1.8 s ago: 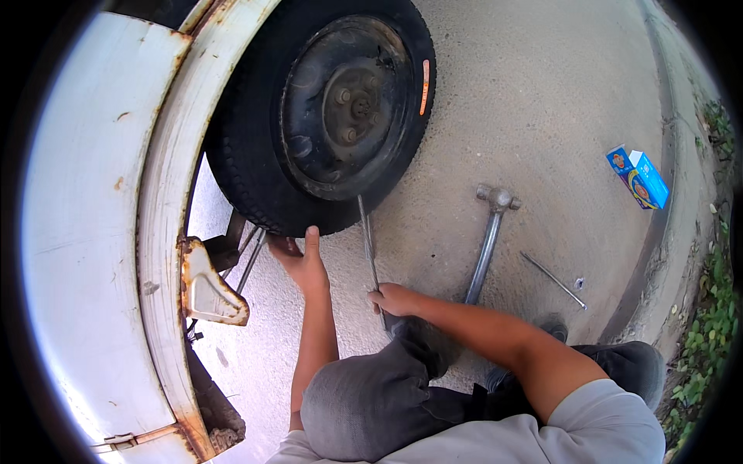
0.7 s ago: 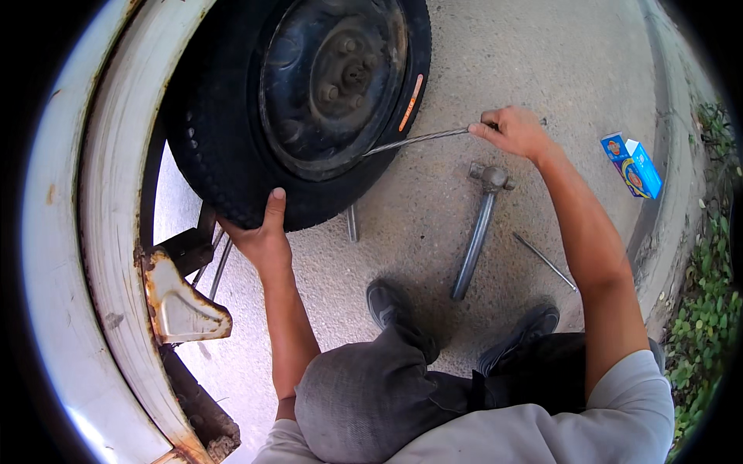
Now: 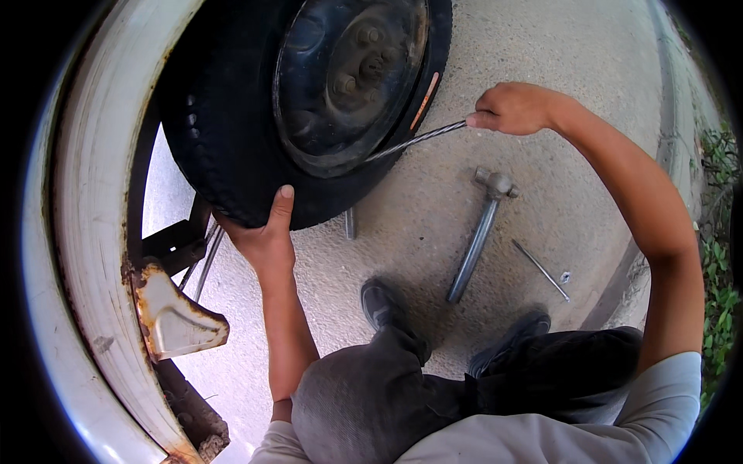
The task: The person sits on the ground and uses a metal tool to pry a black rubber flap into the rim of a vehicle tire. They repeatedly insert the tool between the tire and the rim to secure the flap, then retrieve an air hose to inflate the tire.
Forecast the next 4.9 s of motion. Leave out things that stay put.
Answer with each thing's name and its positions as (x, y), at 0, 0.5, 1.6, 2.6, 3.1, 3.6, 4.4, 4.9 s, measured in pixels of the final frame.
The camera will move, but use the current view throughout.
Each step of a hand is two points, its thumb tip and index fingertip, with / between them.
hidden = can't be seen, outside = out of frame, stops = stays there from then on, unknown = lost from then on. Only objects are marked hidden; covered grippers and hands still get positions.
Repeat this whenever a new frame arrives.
long twisted metal pry bar: (453, 126) (444, 208) (356, 243) (344, 246) (341, 252) (332, 262) (397, 188) (431, 91)
wheel with black tire and orange sticker: (339, 77) (339, 75) (334, 72) (361, 62) (337, 67) (339, 66) (341, 70) (339, 76)
left hand: (290, 185)/(220, 182) (282, 183)/(215, 178) (257, 131)/(169, 147) (285, 85)/(173, 84) (284, 174)/(247, 166) (293, 187)/(239, 175) (299, 192)/(250, 172) (301, 196)/(246, 180)
right hand: (470, 121)/(491, 116) (467, 229)/(477, 232) (354, 275)/(359, 282) (340, 281)/(346, 290) (338, 292)/(347, 305) (330, 314)/(343, 327) (396, 195)/(405, 193) (413, 115)/(429, 99)

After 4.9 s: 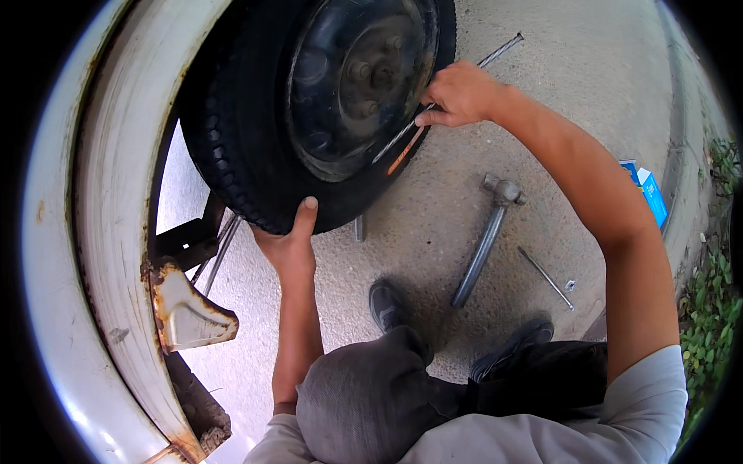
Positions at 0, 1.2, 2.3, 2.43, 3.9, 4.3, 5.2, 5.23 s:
long twisted metal pry bar: (441, 99) (455, 213) (434, 231) (411, 247) (348, 255) (335, 260) (339, 268) (347, 265)
left hand: (312, 199)/(259, 182) (311, 201)/(266, 176) (309, 195)/(259, 173) (301, 197)/(250, 177) (266, 139)/(188, 142) (272, 155)/(193, 158) (320, 199)/(275, 175) (321, 198)/(279, 173)
right hand: (422, 122)/(439, 106) (505, 246)/(521, 266) (488, 271)/(503, 291) (444, 302)/(454, 316) (352, 308)/(359, 307) (339, 318)/(348, 315) (336, 322)/(344, 328) (340, 314)/(348, 323)

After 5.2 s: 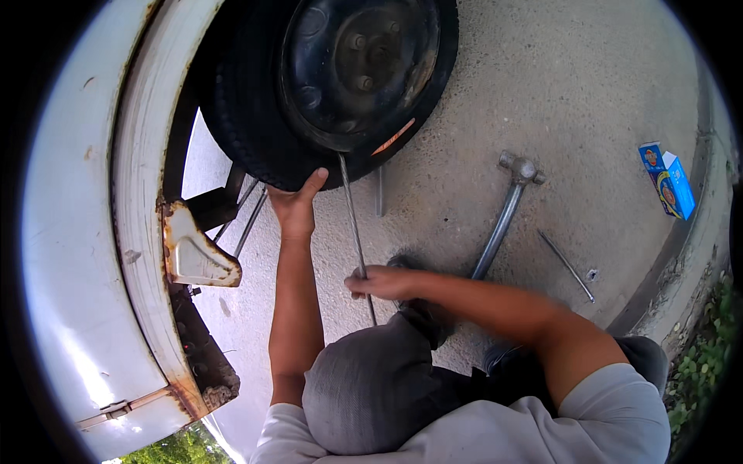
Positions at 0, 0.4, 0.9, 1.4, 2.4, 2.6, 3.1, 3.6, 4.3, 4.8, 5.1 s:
long twisted metal pry bar: (356, 238) (395, 217) (467, 90) (417, 65) (449, 157) (447, 181) (421, 59) (444, 137) (367, 230) (363, 235) (369, 232)
left hand: (326, 170)/(291, 150) (319, 163)/(283, 147) (324, 167)/(280, 154) (327, 172)/(275, 167) (325, 173)/(278, 153) (331, 175)/(288, 155) (337, 177)/(292, 161) (328, 176)/(279, 162) (314, 161)/(258, 157) (287, 141)/(232, 151) (295, 140)/(230, 141)
right hand: (346, 284)/(356, 295) (368, 194)/(373, 210) (426, 107)/(442, 103) (391, 108)/(410, 96) (514, 187)/(536, 205) (501, 219)/(522, 238) (439, 42)/(459, 20) (498, 143)/(531, 148) (360, 275)/(365, 291) (355, 280)/(361, 293) (363, 293)/(394, 300)

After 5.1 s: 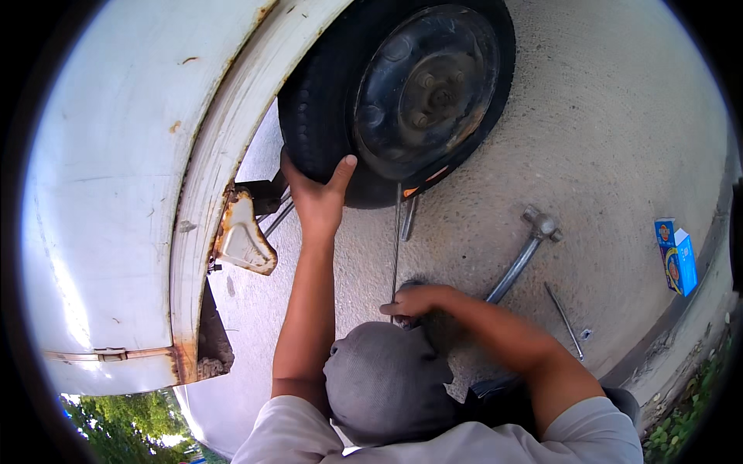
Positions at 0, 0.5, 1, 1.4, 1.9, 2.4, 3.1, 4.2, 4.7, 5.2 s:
long twisted metal pry bar: (396, 254) (389, 193) (389, 193) (389, 193) (389, 193) (389, 193) (389, 193) (482, 159) (491, 126) (478, 126)
left hand: (355, 160)/(293, 142) (359, 166)/(292, 146) (360, 170)/(304, 160) (355, 169)/(308, 167) (363, 182)/(312, 160) (354, 183)/(312, 166) (348, 180)/(307, 162) (369, 189)/(344, 168) (370, 193)/(342, 175) (368, 194)/(338, 179)
right hand: (377, 308)/(403, 321) (398, 236)/(407, 219) (305, 226)/(338, 166) (308, 235)/(337, 166) (294, 232)/(321, 173) (346, 222)/(365, 181) (392, 219)/(416, 194) (462, 164)/(470, 158) (466, 139)/(486, 134) (454, 141)/(480, 137)

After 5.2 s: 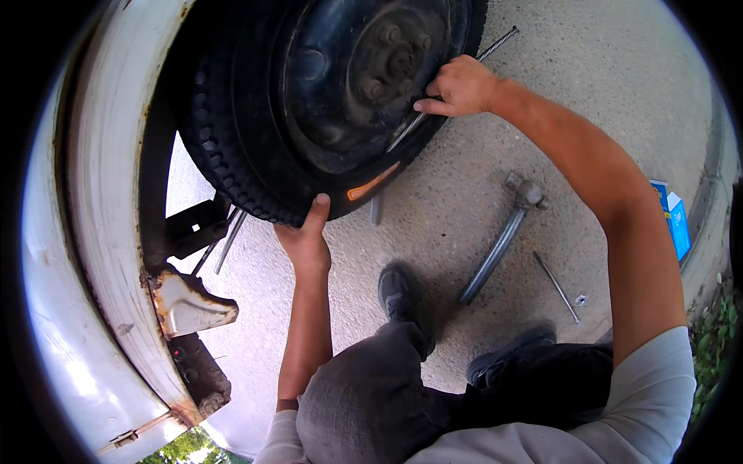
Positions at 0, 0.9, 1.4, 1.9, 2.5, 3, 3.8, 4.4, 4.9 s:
long twisted metal pry bar: (448, 88) (449, 78) (456, 83) (498, 134) (474, 216) (442, 224) (344, 240) (343, 226) (395, 232)
wheel with black tire and orange sticker: (363, 72) (365, 74) (363, 76) (350, 79) (345, 75) (364, 67) (360, 69) (365, 67) (353, 69)
left hand: (324, 194)/(287, 177) (325, 195)/(290, 181) (327, 196)/(289, 179) (322, 189)/(274, 172) (324, 184)/(282, 162) (324, 180)/(285, 158) (309, 175)/(239, 169) (303, 184)/(237, 168) (282, 172)/(211, 160)
right hand: (419, 108)/(449, 100) (424, 105)/(453, 92) (425, 116)/(452, 103) (545, 152)/(576, 145) (511, 261)/(527, 274) (464, 279)/(474, 290) (331, 297)/(346, 302) (325, 262)/(328, 274) (371, 266)/(377, 277)

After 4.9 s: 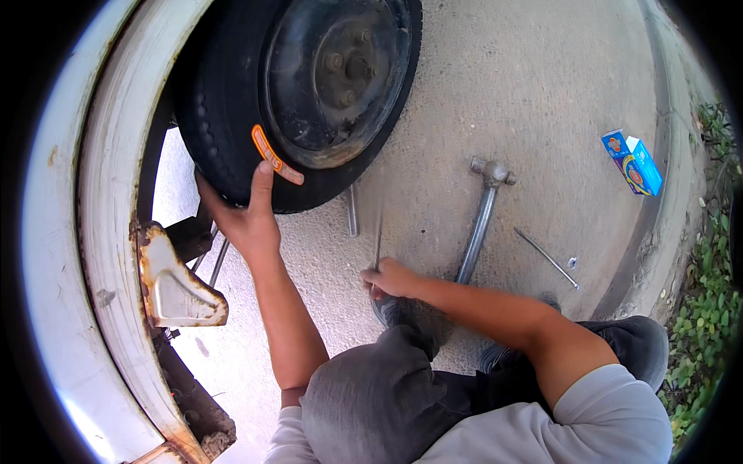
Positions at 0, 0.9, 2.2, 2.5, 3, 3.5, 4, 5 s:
long twisted metal pry bar: (378, 238) (440, 210) stops
wheel with black tire and orange sticker: (325, 72) (332, 71) (315, 164) stops
blue cardboard box: (636, 166) (636, 166) (636, 166) (636, 166) (636, 166) (636, 166) (636, 166) (616, 430)
left hand: (269, 165)/(201, 163) (234, 202)/(229, 163) (359, 174)/(364, 165) (392, 245)/(393, 245) (403, 327)/(395, 318) (525, 398)/(517, 396) (567, 393)/(565, 395) outside/(598, 457)
right hand: (361, 275)/(369, 286) (335, 141)/(340, 135) (515, 309)/(523, 295) (504, 323)/(511, 313) (487, 387)/(488, 378) (548, 329)/(549, 332) (538, 255)/(544, 246) (676, 426)/(633, 429)

